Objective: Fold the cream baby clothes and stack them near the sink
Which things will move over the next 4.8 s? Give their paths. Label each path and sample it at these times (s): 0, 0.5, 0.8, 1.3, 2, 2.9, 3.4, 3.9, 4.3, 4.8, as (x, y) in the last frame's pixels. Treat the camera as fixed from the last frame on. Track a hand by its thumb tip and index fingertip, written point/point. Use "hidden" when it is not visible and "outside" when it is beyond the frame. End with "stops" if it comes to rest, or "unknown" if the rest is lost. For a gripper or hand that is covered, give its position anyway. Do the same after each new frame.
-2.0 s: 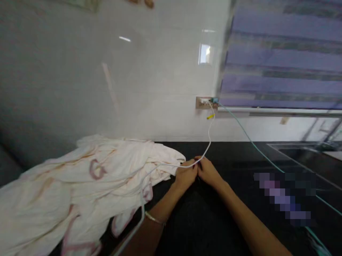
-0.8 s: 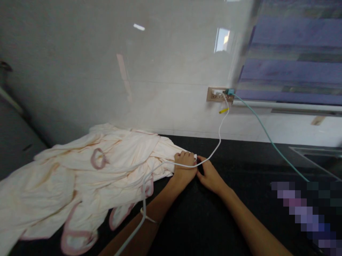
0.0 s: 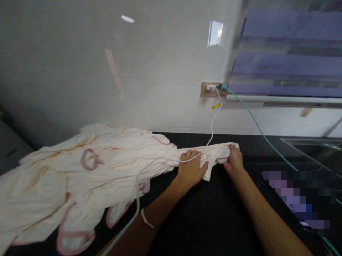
cream baby pants: (206, 156) (206, 162) (201, 161) (199, 172) (209, 169) (200, 169) (203, 171) (201, 170) (202, 162) (210, 163)
left hand: (207, 162)/(204, 156) (214, 180)/(208, 161) (220, 181)/(216, 175) (237, 207)/(224, 199) (215, 177)/(210, 167) (238, 209)/(232, 184) (184, 155)/(183, 153) (188, 155)/(185, 152) (188, 153)/(182, 152) (185, 153)/(178, 155)
right hand: (228, 145)/(230, 145) (219, 147)/(228, 144) (217, 152)/(223, 146) (215, 153)/(215, 149) (226, 158)/(235, 141) (212, 159)/(212, 152) (218, 154)/(229, 143) (199, 162)/(211, 150) (208, 158)/(216, 151) (223, 159)/(230, 151)

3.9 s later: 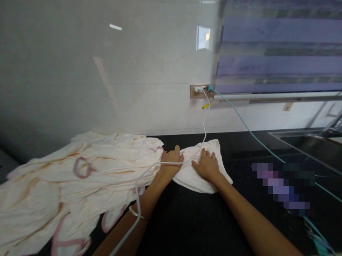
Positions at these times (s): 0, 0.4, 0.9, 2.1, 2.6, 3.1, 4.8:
cream baby pants: (195, 169) (196, 161) (203, 161) (223, 156) (216, 153) (219, 155) (220, 156)
left hand: (181, 156)/(178, 153) (181, 153)/(175, 153) (178, 154)/(172, 156) (190, 162)/(185, 161) (168, 156)/(166, 156) (199, 168)/(205, 162) (200, 168)/(203, 161)
right hand: (193, 161)/(203, 150) (201, 157)/(208, 149) (215, 156)/(222, 148) (205, 156)/(203, 155) (226, 151)/(226, 150) (201, 170)/(193, 166) (194, 174)/(191, 169)

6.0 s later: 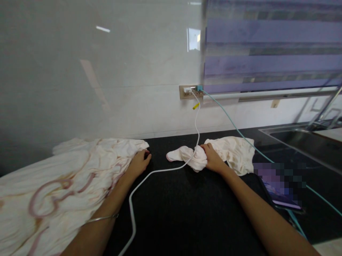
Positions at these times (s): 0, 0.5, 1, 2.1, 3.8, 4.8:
cream baby pants: (215, 152) (200, 162) (198, 166) (199, 164) (203, 172) (209, 179)
left hand: (150, 155)/(150, 154) (180, 165)/(183, 163) (168, 161)/(167, 169) (177, 169)/(170, 174) (237, 161)/(237, 157) (249, 153)/(241, 145)
right hand: (199, 160)/(198, 149) (182, 176)/(177, 157) (198, 167)/(195, 153) (224, 151)/(220, 148) (237, 190)/(237, 178) (265, 194)/(262, 179)

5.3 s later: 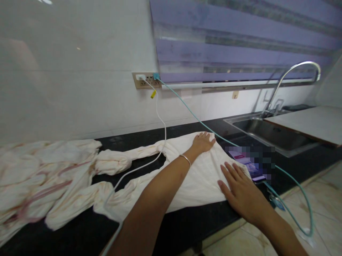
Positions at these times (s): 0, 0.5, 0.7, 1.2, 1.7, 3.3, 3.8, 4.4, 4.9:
left hand: (216, 140)/(211, 135) (186, 169)/(186, 156) (177, 191)/(176, 181) (144, 177)/(141, 176) (142, 176)/(145, 173) (87, 151)/(87, 150) (132, 162)/(135, 155) unknown
right hand: (220, 184)/(220, 168) (220, 182)/(218, 168) (204, 163)/(202, 153) (169, 150)/(166, 149) (167, 152)/(166, 148) (167, 152)/(166, 147) (154, 159)/(153, 153) (155, 156)/(162, 161) (169, 152)/(171, 147)

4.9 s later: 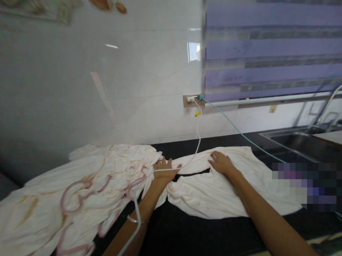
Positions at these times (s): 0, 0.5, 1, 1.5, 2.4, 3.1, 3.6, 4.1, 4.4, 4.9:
left hand: (179, 166)/(171, 162) (170, 155)/(171, 152) (167, 146)/(164, 147) (145, 136)/(143, 135) (119, 121)/(110, 127) (110, 134)/(104, 145) (106, 138)/(96, 140) (94, 136)/(86, 141) (129, 147)/(124, 150) (212, 178)/(207, 175)

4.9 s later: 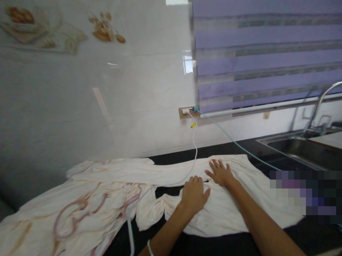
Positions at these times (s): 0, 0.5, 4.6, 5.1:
cream baby pants: (211, 192) (209, 192) (199, 195) (199, 196)
left hand: (210, 190)/(206, 186) (198, 186)/(196, 188) unknown

